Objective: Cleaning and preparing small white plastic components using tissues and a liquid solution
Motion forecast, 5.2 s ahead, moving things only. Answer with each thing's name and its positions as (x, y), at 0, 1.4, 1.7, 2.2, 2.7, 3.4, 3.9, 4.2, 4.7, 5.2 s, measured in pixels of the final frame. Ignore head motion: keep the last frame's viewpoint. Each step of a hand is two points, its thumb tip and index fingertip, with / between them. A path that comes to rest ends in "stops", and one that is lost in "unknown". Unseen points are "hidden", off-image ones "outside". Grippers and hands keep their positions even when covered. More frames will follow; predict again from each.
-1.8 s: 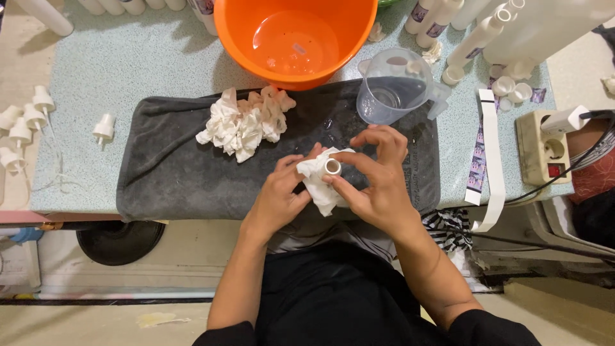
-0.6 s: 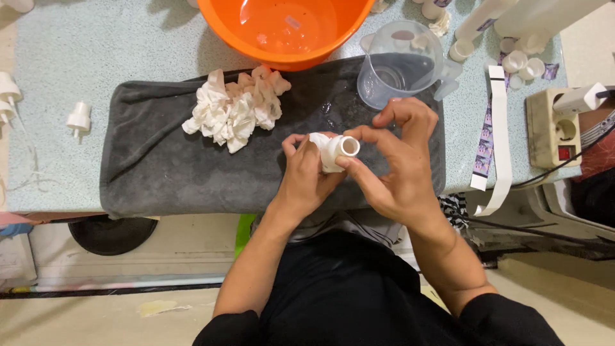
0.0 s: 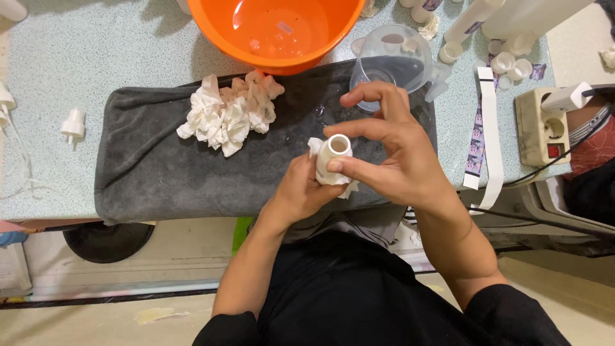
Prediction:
small white plastic bottle: (332, 159) (342, 151) (344, 151) (334, 167) (340, 161) (324, 171) (336, 183) (344, 190) (341, 185) (339, 177)
crumpled white tissue: (324, 169) (322, 162) (323, 173) (303, 139) (341, 128) (358, 151) (355, 158) (358, 162) (359, 168) (353, 149)
left hand: (345, 183)/(337, 163) (312, 153)/(337, 140) (314, 154)/(332, 155) (305, 144)/(289, 141) (349, 176)/(333, 143) (334, 195)/(332, 153) (345, 210)/(349, 164) (351, 216)/(356, 169) (347, 210)/(349, 166) (350, 202)/(349, 157)
right hand: (328, 159)/(326, 133) (337, 151)/(343, 122) (344, 141)/(351, 112) (336, 169)/(334, 142) (348, 165)/(347, 131) (372, 153)/(371, 137) (361, 181)/(360, 169) (386, 185)/(364, 160) (385, 181)/(351, 146) (381, 174)/(360, 132)

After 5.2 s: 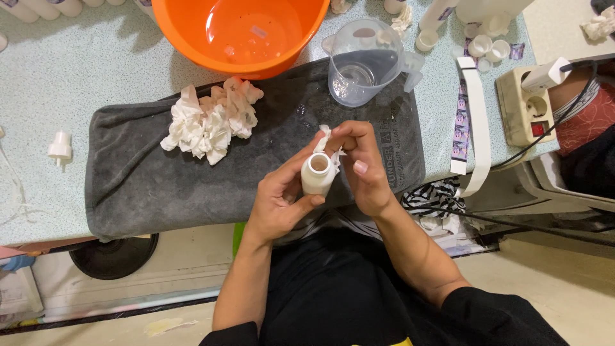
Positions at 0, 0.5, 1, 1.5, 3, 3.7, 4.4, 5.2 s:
small white plastic bottle: (317, 176) (323, 176) (328, 174) (320, 169) (329, 174) (332, 166) (330, 177) (328, 172)
crumpled white tissue: (330, 147) (331, 146) (325, 139) (338, 149) (348, 162) (344, 147) (322, 168) (369, 160)
left hand: (329, 199)/(325, 155) (333, 200)/(328, 157) (340, 195)/(331, 153) (336, 195)/(314, 158) (344, 191)/(328, 153) (342, 180)/(327, 150) (345, 182)/(335, 180) (344, 191)/(327, 155)
right hand: (359, 169)/(336, 129) (349, 161)/(333, 126) (338, 143)/(334, 131) (354, 156)/(351, 131) (351, 166)/(336, 139) (377, 168)/(339, 135) (337, 166)/(329, 160) (380, 157)/(389, 132)

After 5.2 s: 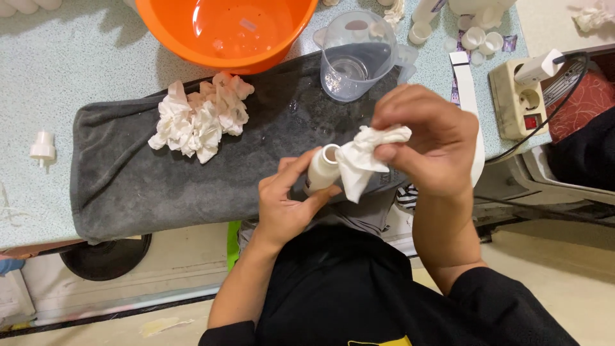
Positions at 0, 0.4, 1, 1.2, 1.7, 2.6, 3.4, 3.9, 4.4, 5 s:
small white plastic bottle: (322, 168) (317, 161) (314, 155) (318, 157) (235, 160) (291, 163) (311, 181) (303, 191) (316, 193) (332, 213)
crumpled white tissue: (364, 157) (316, 179) (363, 135) (341, 161) (347, 126) (306, 143) (332, 158) (315, 185) (329, 193) (351, 210)
left hand: (339, 187)/(321, 151) (331, 178)/(299, 154) (335, 166)/(299, 146) (339, 166)/(307, 146) (268, 169)/(229, 150) (309, 178)/(288, 148) (309, 195)/(318, 168) (325, 202)/(316, 181) (343, 197)/(328, 184) (357, 224)/(354, 210)
right hand: (375, 153)/(385, 127) (321, 182)/(339, 163) (365, 132)/(369, 130) (345, 144)/(348, 140) (351, 128)/(349, 124) (317, 156)/(321, 153) (335, 172)/(343, 138) (318, 193)/(312, 170) (331, 200)/(329, 183) (352, 209)/(337, 201)

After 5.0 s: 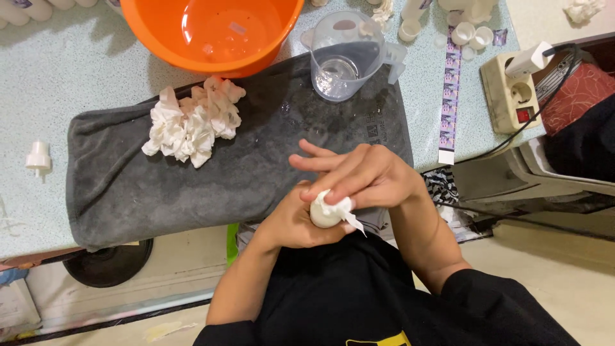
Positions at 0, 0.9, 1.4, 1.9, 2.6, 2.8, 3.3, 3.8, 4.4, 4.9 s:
small white plastic bottle: (325, 212) (309, 175) (322, 195) (316, 183) (332, 240) (327, 223) (313, 185) (312, 185) (315, 192) (315, 182)
crumpled white tissue: (339, 209) (311, 170) (329, 192) (320, 182) (344, 245) (338, 226) (316, 183) (317, 182) (323, 184) (323, 178)
left hand: (350, 223)/(346, 209) (334, 181)/(322, 166) (345, 213)/(338, 199) (336, 192)/(327, 176) (351, 263)/(344, 243) (349, 235)/(350, 220) (336, 184)/(319, 174) (327, 177)/(316, 170) (341, 202)/(329, 186) (336, 188)/(324, 176)
right hand: (340, 208)/(325, 201) (316, 175)/(315, 155) (332, 200)/(325, 183) (320, 189)/(325, 170) (356, 237)/(334, 245) (344, 227)/(326, 220) (313, 195)/(319, 176) (302, 188)/(309, 175) (311, 200)/(314, 192) (308, 190)/(309, 180)

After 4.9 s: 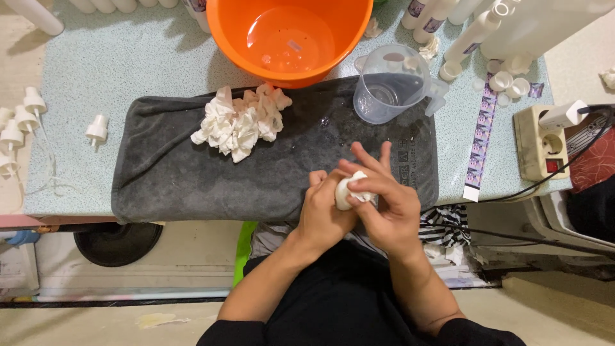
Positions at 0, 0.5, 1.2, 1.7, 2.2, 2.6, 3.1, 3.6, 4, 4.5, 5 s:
small white plastic bottle: (345, 195) (346, 197) (343, 199) (346, 197) (345, 198) (343, 203) (355, 217) (345, 205) stops
crumpled white tissue: (360, 189) (370, 196) (356, 198) (351, 204) (352, 205) (352, 211) (382, 213) (359, 202) (364, 198) (370, 194) (377, 190)
left hand: (364, 204)/(355, 190) (365, 203)/(354, 191) (361, 206)/(356, 189) (364, 201)/(362, 186) (364, 204)/(359, 190) (363, 208)/(356, 197) (371, 226)/(363, 215) (366, 217)/(355, 206) (365, 219)/(356, 208) (365, 218)/(363, 203) (368, 214)/(363, 201)
right hand: (344, 198)/(347, 190) (361, 199)/(360, 181) (351, 207)/(358, 196) (354, 191)/(357, 190) (357, 196)/(353, 187) (358, 206)/(352, 205) (395, 213)/(384, 209) (347, 213)/(355, 213) (353, 209)/(348, 205) (360, 216)/(362, 211) (374, 196)/(377, 186)

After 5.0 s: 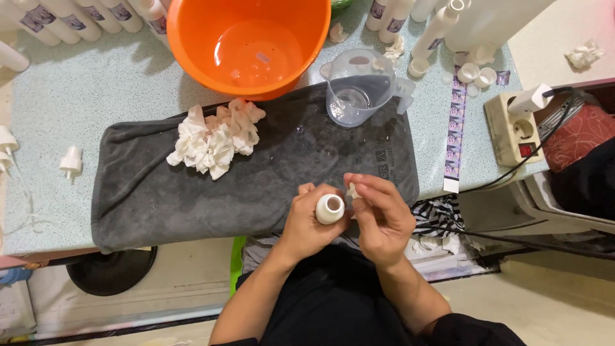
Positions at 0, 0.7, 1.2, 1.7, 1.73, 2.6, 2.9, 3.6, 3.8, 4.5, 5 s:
small white plastic bottle: (329, 210) (323, 185) (331, 168) (346, 184) (345, 182) (334, 182) (335, 180) (329, 182) (342, 191) (332, 180) (340, 187)
crumpled white tissue: (353, 195) (351, 194) (335, 176) (360, 179) (359, 180) (347, 184) (343, 188) (335, 202) (349, 198) (339, 194) (349, 196)
left hand: (350, 218)/(344, 206) (342, 197)/(338, 184) (317, 184)/(343, 154) (344, 195)/(341, 156) (344, 197)/(339, 157) (317, 219)/(331, 153) (304, 214)/(333, 154) (306, 227)/(327, 157) (320, 222)/(345, 163) (338, 211)/(335, 154) (350, 228)/(345, 161)
right hand: (351, 201)/(352, 191) (350, 202)/(350, 199) (340, 185)/(342, 169) (363, 182)/(368, 170) (362, 185)/(365, 175) (350, 187)/(346, 183) (346, 191)/(344, 188) (340, 203)/(338, 204) (353, 199)/(350, 195) (345, 198)/(342, 201) (347, 211)/(352, 198)

